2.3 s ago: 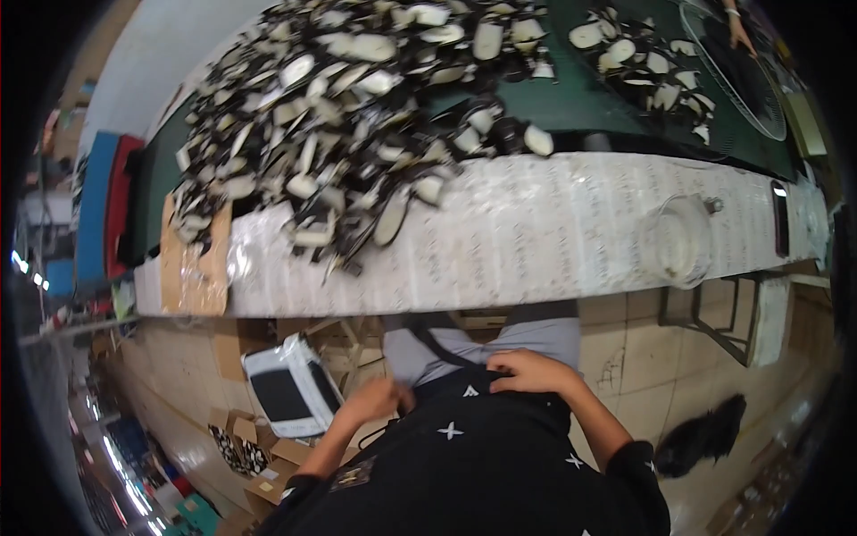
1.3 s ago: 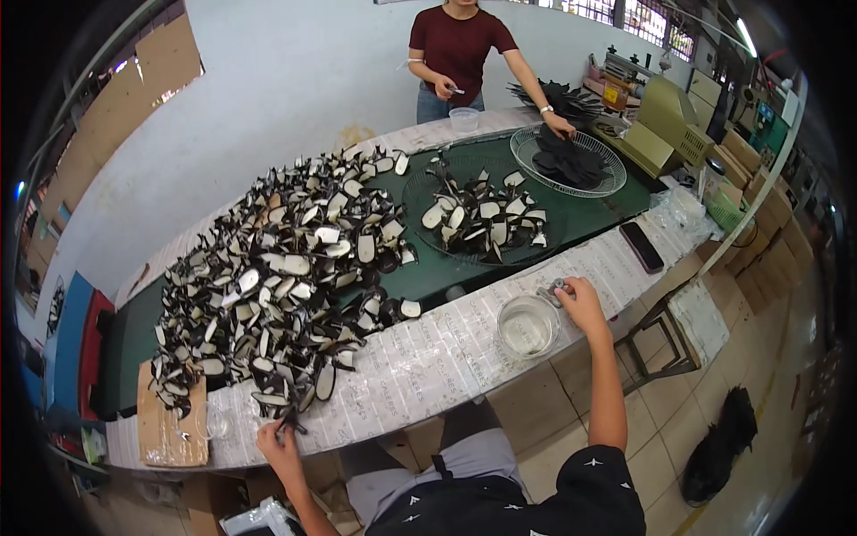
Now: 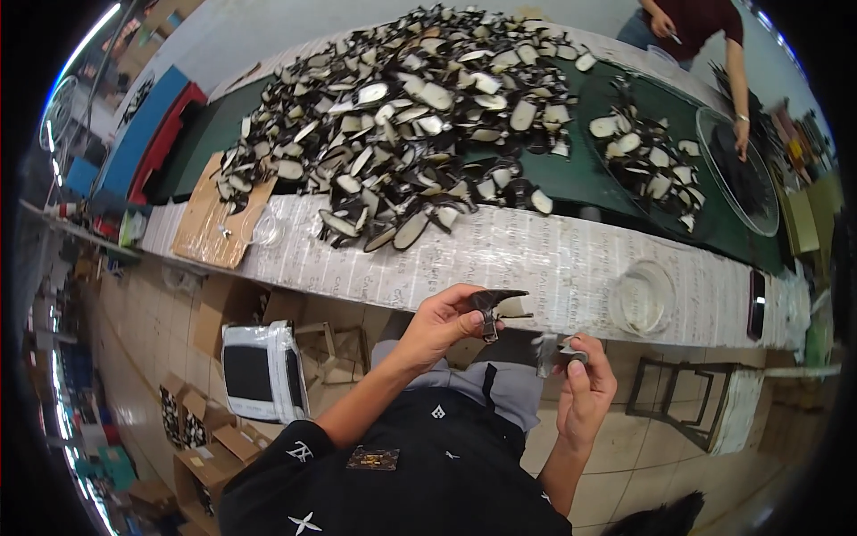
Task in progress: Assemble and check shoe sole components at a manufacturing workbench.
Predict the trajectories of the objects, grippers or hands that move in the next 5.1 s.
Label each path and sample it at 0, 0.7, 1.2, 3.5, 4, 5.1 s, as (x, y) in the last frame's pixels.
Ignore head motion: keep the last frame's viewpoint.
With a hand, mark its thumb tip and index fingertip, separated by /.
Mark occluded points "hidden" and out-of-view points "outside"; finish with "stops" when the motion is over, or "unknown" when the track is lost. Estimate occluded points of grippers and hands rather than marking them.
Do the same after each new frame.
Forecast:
small metal clip brush: (556, 352) (455, 312) (463, 324) (473, 318) (493, 314) (500, 317)
black and white shoe heel: (495, 310) (467, 306) (464, 307) (473, 316) (478, 317) (473, 310)
left hand: (480, 314)/(491, 293) (452, 313)/(457, 301) (449, 315)/(453, 305) (462, 325)/(461, 315) (460, 325)/(460, 315) (453, 304)/(455, 313)
right hand: (572, 366)/(576, 341) (495, 336)/(497, 315) (504, 335)/(500, 315) (504, 332)/(506, 314) (518, 331)/(524, 311) (524, 333)/(530, 316)

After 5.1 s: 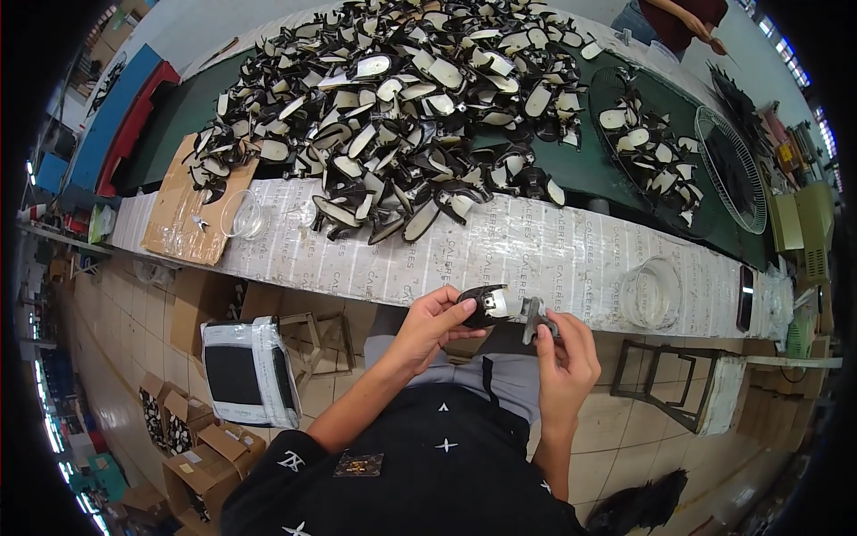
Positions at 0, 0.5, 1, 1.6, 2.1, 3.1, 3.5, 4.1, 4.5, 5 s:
small metal clip brush: (536, 320) (521, 327) (525, 328) (598, 334) (579, 281) (553, 371) (621, 313) (555, 274) (556, 269) (554, 267)
black and white shoe heel: (485, 306) (487, 305) (489, 309) (491, 317) (470, 343) (541, 334) (515, 363) (587, 382) hidden hidden
left hand: (467, 301)/(468, 310) (470, 301)/(471, 310) (470, 306)/(473, 311) (472, 323)/(481, 314) (472, 342)/(493, 328) (520, 331)/(518, 313) (500, 346)/(523, 346) (578, 384)/(585, 361) (579, 116)/(570, 67) (449, 160)/(438, 140)
right hand: (544, 330)/(550, 313) (530, 336)/(536, 317) (536, 337)/(542, 318) (619, 333)/(607, 310) (600, 287)/(591, 270) (558, 392)/(572, 376) (641, 326)/(638, 306) (573, 278)/(569, 264) (574, 274)/(570, 260) (567, 271)/(567, 260)

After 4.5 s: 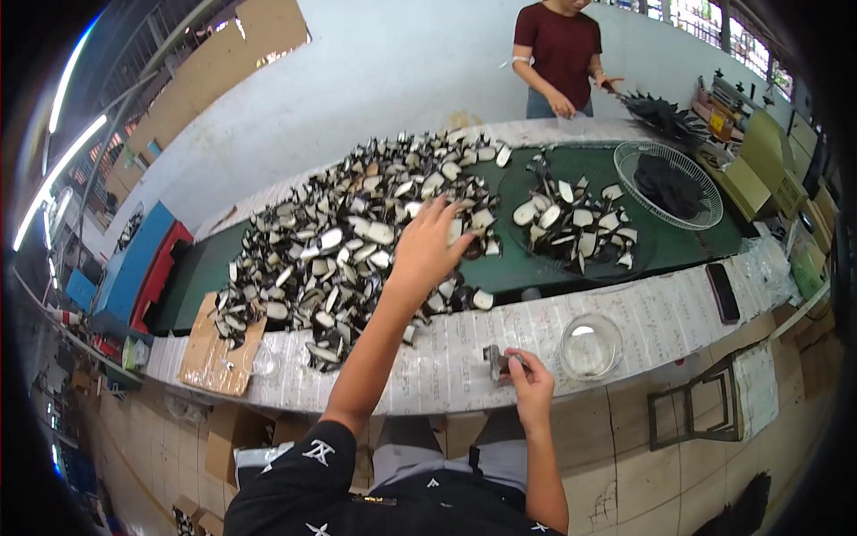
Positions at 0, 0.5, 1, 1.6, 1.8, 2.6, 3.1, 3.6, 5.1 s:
small metal clip brush: (497, 362) (494, 360) (491, 358) (502, 360) (506, 361) (489, 404) (476, 398) (489, 414) (520, 398)
black and white shoe heel: hidden hidden hidden (447, 365) (460, 371) (465, 389) (466, 389) (471, 395) (482, 402)
left hand: (469, 236)/(452, 200) (402, 301)/(391, 288) (372, 293)/(374, 290) (442, 374)/(437, 356) (450, 379)/(445, 364) (453, 398)/(463, 384) (455, 393)/(467, 388) (457, 399)/(470, 394) (466, 407)/(477, 405)
right hand: (513, 360)/(508, 351) (506, 360)/(505, 351) (501, 360)/(503, 349) (513, 364)/(512, 354) (521, 362)/(520, 352) (500, 408)/(504, 391) (484, 408)/(487, 393) (504, 415)/(504, 401) (530, 407)/(535, 390)

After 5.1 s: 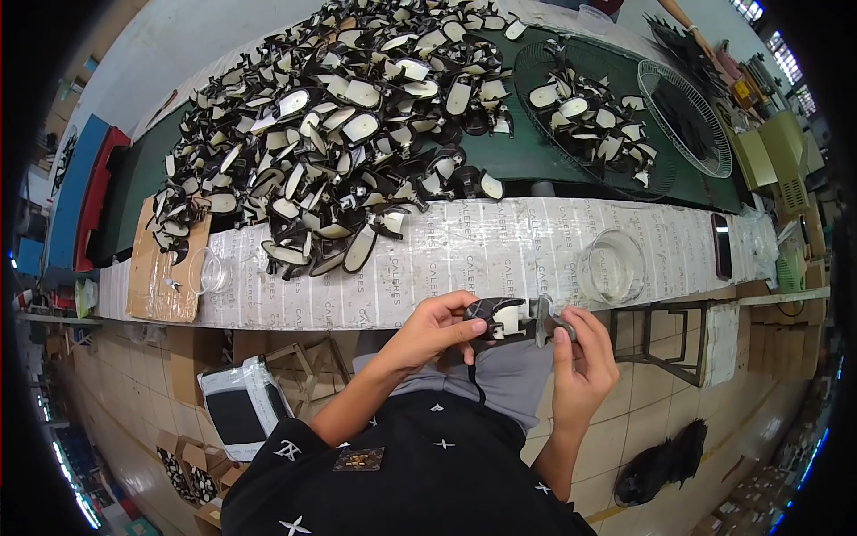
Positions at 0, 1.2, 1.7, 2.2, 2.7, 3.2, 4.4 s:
small metal clip brush: (548, 320) (540, 330) (531, 330) (547, 286) (521, 250) (510, 249) (510, 251)
black and white shoe heel: (498, 319) (490, 309) (490, 310) (503, 320) (454, 346) (658, 193) hidden
left hand: (480, 325)/(489, 320) (474, 308)/(484, 308) (473, 307)/(485, 307) (477, 317)/(497, 312) (453, 365)/(482, 338) (623, 207)/(642, 162) (350, 142)/(335, 127)
right hand: (558, 332)/(567, 313) (546, 341)/(555, 323) (536, 342)/(545, 324) (561, 290)/(566, 277) (539, 251)/(536, 238) (522, 247)/(522, 235) (525, 252)/(525, 240)

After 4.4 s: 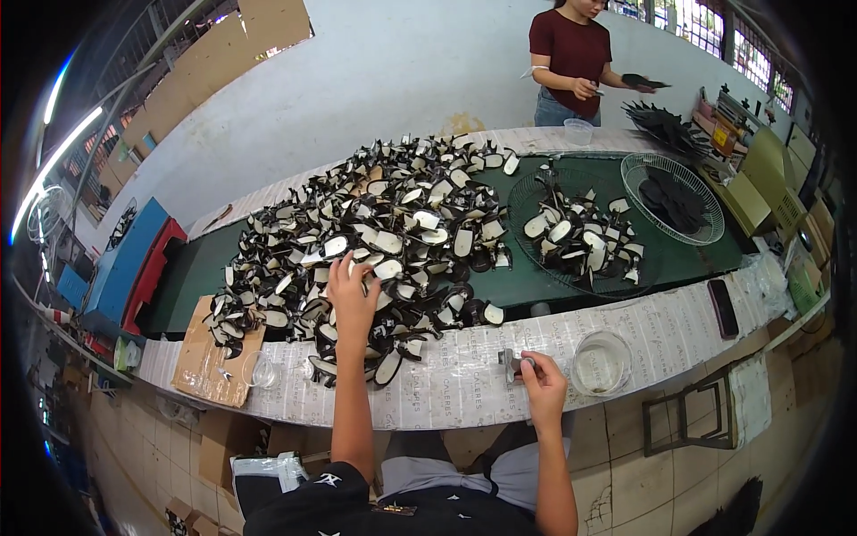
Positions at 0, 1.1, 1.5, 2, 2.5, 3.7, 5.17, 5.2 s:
small metal clip brush: (512, 364) (510, 369) (509, 367) (586, 406) (614, 369) (617, 370) (638, 387) (637, 387)
left hand: (381, 282)/(369, 269) (447, 302)/(444, 296) (440, 299)/(438, 287) (497, 394)/(495, 373) (506, 389)/(508, 377) stops
right hand: (525, 364)/(524, 354) (523, 368)/(522, 358) (522, 366)/(522, 357) (599, 414)/(600, 401) (630, 369)/(629, 358) (630, 370)/(630, 360) (647, 396)/(648, 386) (647, 396)/(648, 387)

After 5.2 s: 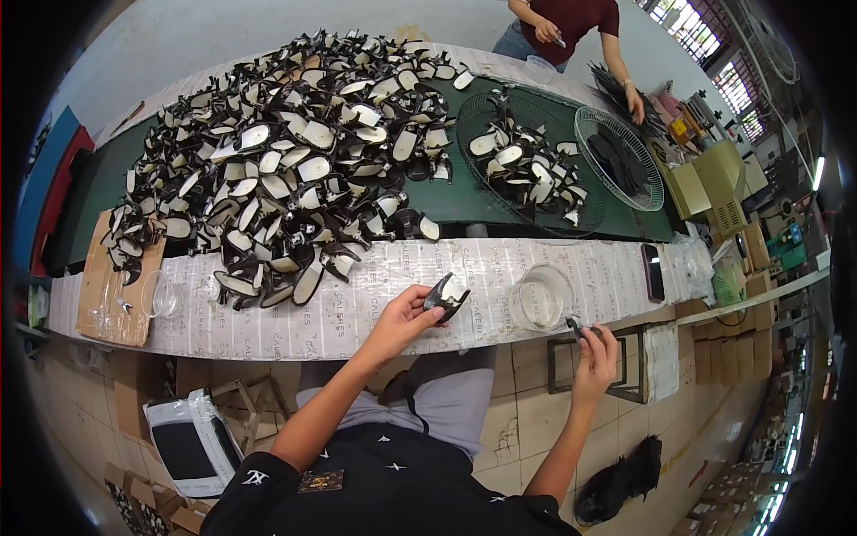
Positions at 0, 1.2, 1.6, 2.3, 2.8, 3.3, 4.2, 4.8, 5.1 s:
small metal clip brush: (576, 328) (584, 341) (487, 359) (453, 363) (472, 372) (459, 356) (483, 353) (458, 357) (471, 356)
black and white shoe heel: (447, 297) (447, 299) (440, 324) (434, 344) (436, 343) (437, 343) (437, 338) stops
left hand: (441, 311)/(442, 299) (438, 314)/(441, 298) (420, 331)/(427, 327) (422, 350)/(428, 343) (422, 351)/(429, 345) (430, 353)/(432, 347) (419, 341)/(427, 344) stops
right hand: (585, 339)/(587, 330) (591, 352)/(596, 344) (504, 365)/(509, 350) (466, 372)/(473, 356) (494, 372)/(490, 357) (472, 364)/(477, 348) (495, 357)/(502, 344) (470, 361)/(474, 345) (479, 362)/(484, 346)

